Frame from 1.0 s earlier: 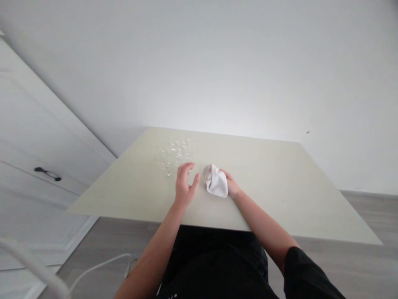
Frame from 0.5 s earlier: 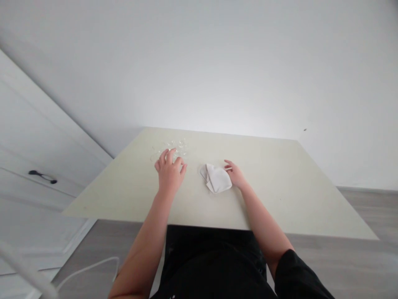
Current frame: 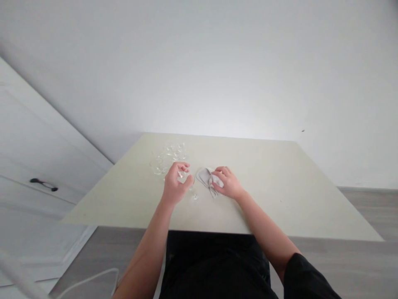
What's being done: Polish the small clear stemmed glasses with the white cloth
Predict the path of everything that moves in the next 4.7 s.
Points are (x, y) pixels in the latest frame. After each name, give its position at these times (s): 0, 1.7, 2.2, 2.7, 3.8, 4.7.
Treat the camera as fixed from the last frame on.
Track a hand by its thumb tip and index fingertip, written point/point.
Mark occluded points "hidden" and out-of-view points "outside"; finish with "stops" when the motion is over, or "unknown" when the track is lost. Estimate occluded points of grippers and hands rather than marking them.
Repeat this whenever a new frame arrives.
white cloth: (210, 180) (233, 178) (217, 180) (215, 176) (216, 182) (213, 185)
small clear stemmed glass: (187, 182) (222, 187) (211, 185) (208, 176) stops
left hand: (190, 176)/(187, 172) (226, 199)/(223, 178) (219, 190)/(216, 175) (209, 176)/(208, 177) (206, 184)/(204, 185) (200, 179)/(199, 187)
right hand: (213, 184)/(210, 175) (252, 163)/(242, 173) (216, 183)/(216, 166) (224, 168)/(211, 174) (215, 176)/(213, 178) (213, 184)/(212, 179)

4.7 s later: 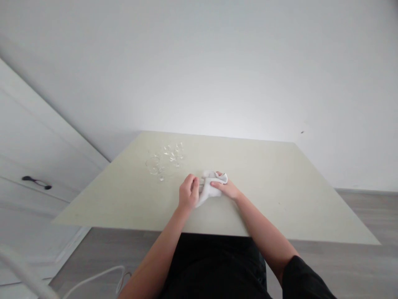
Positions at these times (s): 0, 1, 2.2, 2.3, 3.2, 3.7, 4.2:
white cloth: (211, 187) (211, 193) (211, 194) (211, 195) (215, 184) (221, 177) (219, 180)
right hand: (211, 185)/(210, 181) (211, 188)/(213, 178) (208, 191)/(211, 179) (207, 193)/(210, 178) (219, 174)/(215, 177) (236, 165)/(220, 167) (230, 168)/(224, 169)

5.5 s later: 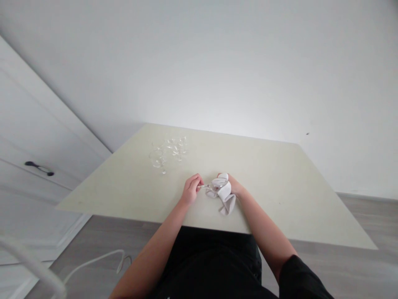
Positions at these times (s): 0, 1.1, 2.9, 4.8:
white cloth: (223, 192) (224, 195) (224, 180) (219, 182)
small clear stemmed glass: (211, 188) (211, 188) (222, 167) (201, 175)
left hand: (201, 178)/(202, 187) (196, 179)/(198, 186) (205, 179)/(204, 180) (201, 178)/(199, 166)
right hand: (214, 187)/(219, 185) (213, 190)/(210, 182) (213, 178)/(216, 175) (213, 186)/(215, 186)

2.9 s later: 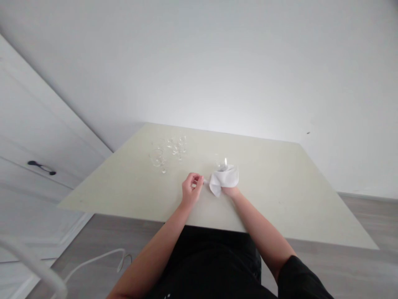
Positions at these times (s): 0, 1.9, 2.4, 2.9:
small clear stemmed glass: (222, 166) (201, 174) (203, 176) (196, 154)
left hand: (204, 178)/(203, 179) (200, 177)/(198, 165) (209, 183)/(202, 167) (209, 156)/(196, 141)
right hand: (212, 177)/(215, 175) (212, 185)/(215, 185) (214, 175)/(212, 172) unknown

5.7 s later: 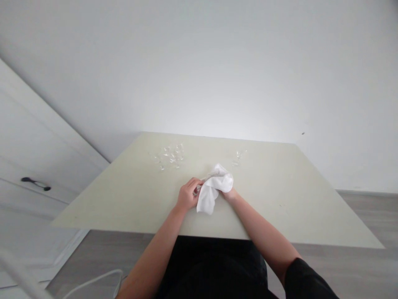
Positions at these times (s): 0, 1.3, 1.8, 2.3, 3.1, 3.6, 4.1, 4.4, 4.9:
white cloth: (213, 186) (212, 192) (211, 191) (209, 194) (211, 182) (215, 206) stops
small clear stemmed glass: (200, 188) (203, 188) (203, 183) (202, 184) (198, 180) (210, 191) stops
left hand: (204, 189)/(204, 188) (192, 177)/(196, 187) (193, 179)/(194, 187) (192, 180)/(192, 189) (189, 175)/(190, 184) (195, 178)/(195, 188) stops
right hand: (211, 181)/(208, 182) (208, 195)/(210, 181) (208, 189)/(210, 179) (207, 191)/(209, 180) (214, 177)/(212, 177) (209, 194)/(211, 192) stops

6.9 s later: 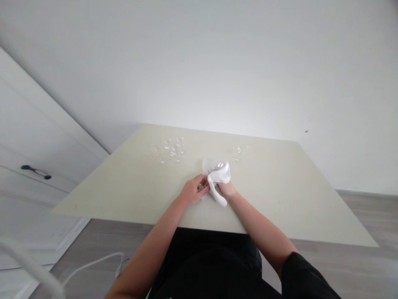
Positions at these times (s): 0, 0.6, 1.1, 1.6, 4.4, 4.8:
white cloth: (218, 180) (212, 198) (210, 197) (208, 196) hidden (216, 181)
small clear stemmed glass: (213, 172) (202, 179) (202, 180) (203, 180) (240, 157) (240, 160)
left hand: (209, 187)/(208, 185) (198, 181)/(201, 171) (200, 184)/(204, 171) (201, 185)/(205, 172) (252, 162)/(241, 149) (200, 150)/(189, 146)
right hand: (210, 177)/(209, 177) (201, 194)/(198, 187) unknown

